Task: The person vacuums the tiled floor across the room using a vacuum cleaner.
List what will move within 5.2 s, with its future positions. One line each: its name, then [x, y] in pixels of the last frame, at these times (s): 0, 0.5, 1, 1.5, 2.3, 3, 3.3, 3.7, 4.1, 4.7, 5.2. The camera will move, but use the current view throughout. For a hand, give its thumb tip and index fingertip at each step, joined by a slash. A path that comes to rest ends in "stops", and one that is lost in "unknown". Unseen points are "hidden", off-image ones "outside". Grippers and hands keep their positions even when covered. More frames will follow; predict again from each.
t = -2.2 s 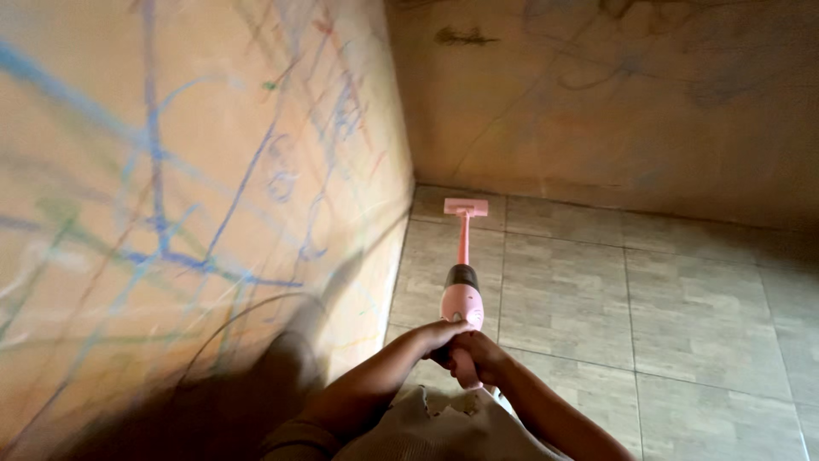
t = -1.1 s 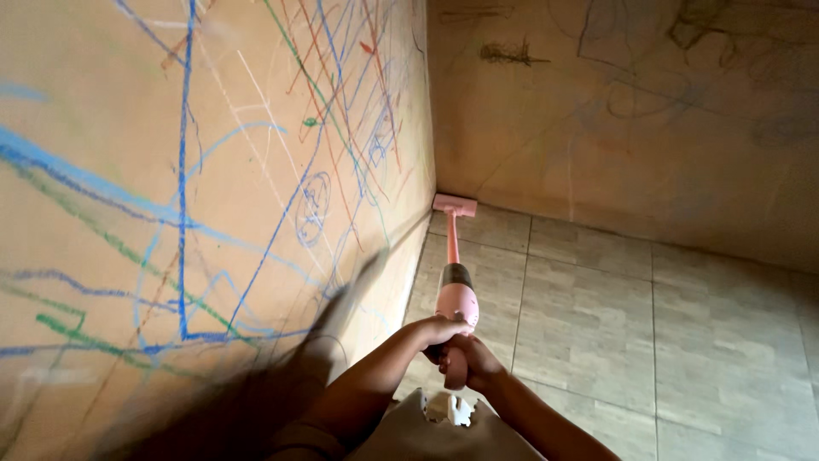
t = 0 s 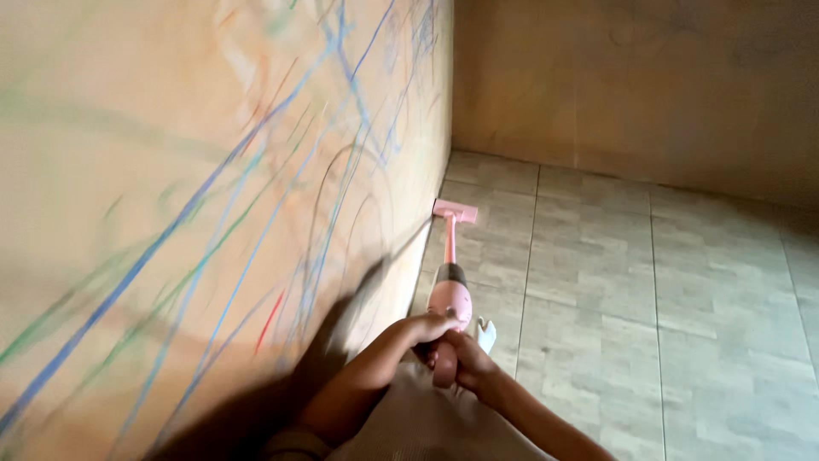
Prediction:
pink stick vacuum cleaner: [450, 275] [405, 370] [435, 349] [501, 245] [524, 222] [479, 379] [470, 451] [484, 460] [525, 389] [576, 256] [575, 233]
left hand: [461, 317]/[444, 343] [413, 419]/[388, 448] [438, 397]/[416, 423] [506, 283]/[491, 307] [538, 253]/[523, 281] [491, 437]/outside outside outside [551, 449]/outside [597, 298]/[586, 317] [591, 270]/[580, 289]
right hand: [438, 327]/[429, 338] [384, 426]/[374, 438] [415, 407]/[409, 411] [486, 295]/[483, 302] [518, 270]/[514, 278] [469, 457]/[461, 460] outside outside outside [574, 301]/[566, 314] [573, 276]/[567, 288]

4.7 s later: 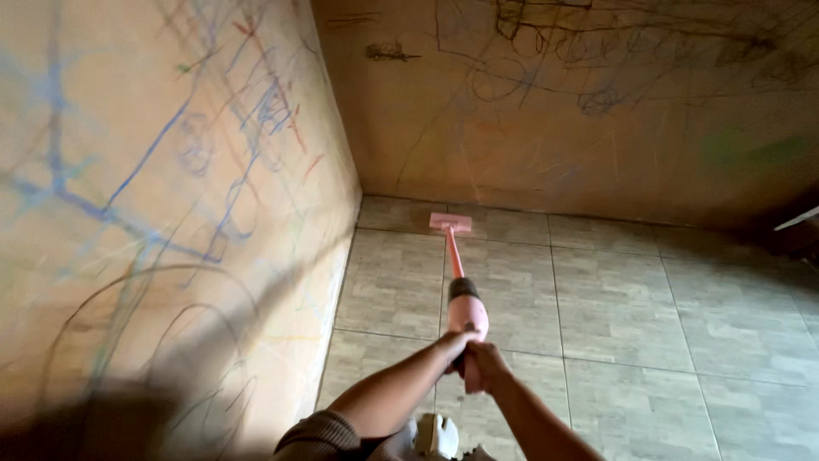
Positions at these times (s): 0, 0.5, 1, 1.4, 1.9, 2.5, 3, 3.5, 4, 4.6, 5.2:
pink stick vacuum cleaner: [462, 289] [461, 266] [478, 341] outside outside [520, 380] [526, 285] [531, 285] [542, 392] outside outside
left hand: [483, 330]/[479, 349] [478, 302]/[474, 320] [500, 391]/[494, 400] outside outside [537, 437]/[530, 448] [548, 323]/[544, 340] [550, 324]/[542, 343] [573, 445]/[538, 426] outside outside
right hand: [462, 337]/[456, 351] [462, 310]/[457, 323] [483, 408]/[479, 424] outside outside [521, 449]/[513, 458] [533, 332]/[528, 343] [536, 335]/[530, 345] outside outside outside

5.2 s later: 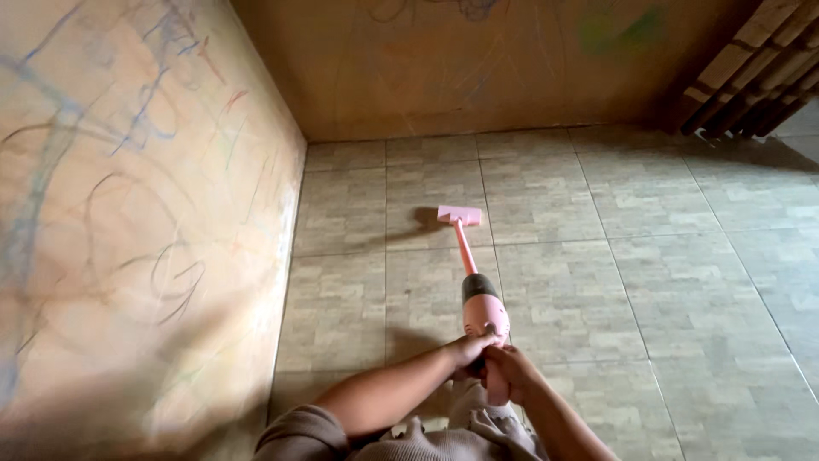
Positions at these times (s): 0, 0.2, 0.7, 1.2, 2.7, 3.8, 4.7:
pink stick vacuum cleaner: [479, 287] [488, 248] [493, 166] [494, 155] [493, 382] outside [498, 309]
left hand: [500, 331]/[504, 352] [515, 290]/[518, 307] [516, 189]/[519, 208] [513, 178]/[516, 201] [517, 430]/[519, 458] outside [524, 361]/[524, 377]
right hand: [486, 347]/[481, 352] [500, 302]/[497, 311] [507, 202]/[504, 211] [505, 189]/[496, 198] [520, 452]/outside outside [504, 373]/[504, 379]

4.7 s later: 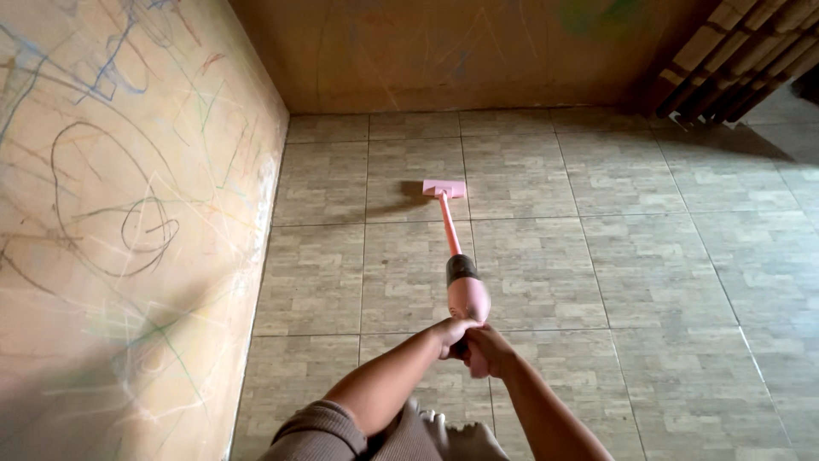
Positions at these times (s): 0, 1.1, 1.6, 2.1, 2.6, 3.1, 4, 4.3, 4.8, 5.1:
pink stick vacuum cleaner: [461, 269] outside [398, 452] [407, 304] [401, 265] [392, 392] outside [355, 432] [327, 290] [319, 322]
left hand: [484, 319]/[483, 335] outside outside [435, 355]/[434, 370] [419, 314]/[420, 329] [423, 448]/[422, 457] outside outside [340, 339]/[345, 356] [329, 370]/[337, 387]
right hand: [463, 330]/[463, 336] outside outside [404, 373]/[404, 379] [393, 334]/[393, 338] outside outside outside [316, 359]/[319, 364] [314, 388]/[313, 401]

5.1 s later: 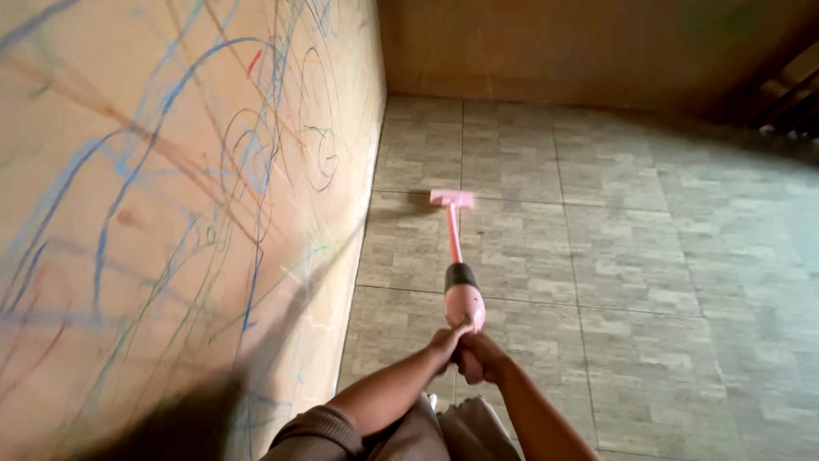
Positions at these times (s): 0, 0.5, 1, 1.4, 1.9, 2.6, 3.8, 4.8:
pink stick vacuum cleaner: [459, 277] [462, 400] outside [443, 447] [446, 332] [446, 276] outside [379, 279]
left hand: [469, 322]/[468, 341] [490, 450]/outside outside outside [456, 357]/[443, 363] [448, 298]/[448, 320] outside [377, 301]/[382, 317]
right hand: [456, 336]/[453, 349] outside outside outside [456, 362]/[434, 390] [455, 306]/[437, 332] outside [385, 311]/[365, 334]

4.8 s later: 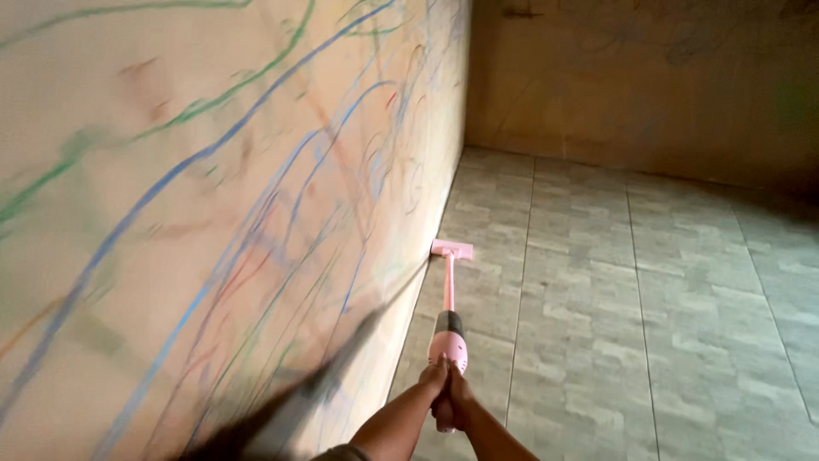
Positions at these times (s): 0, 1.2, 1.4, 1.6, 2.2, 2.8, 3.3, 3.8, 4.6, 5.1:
pink stick vacuum cleaner: [449, 324] outside outside outside outside outside outside [439, 423] outside outside
left hand: [445, 345]/[446, 364] outside outside outside outside outside outside [435, 449]/outside outside outside
right hand: [454, 357]/[430, 377] outside outside outside outside outside outside outside outside outside

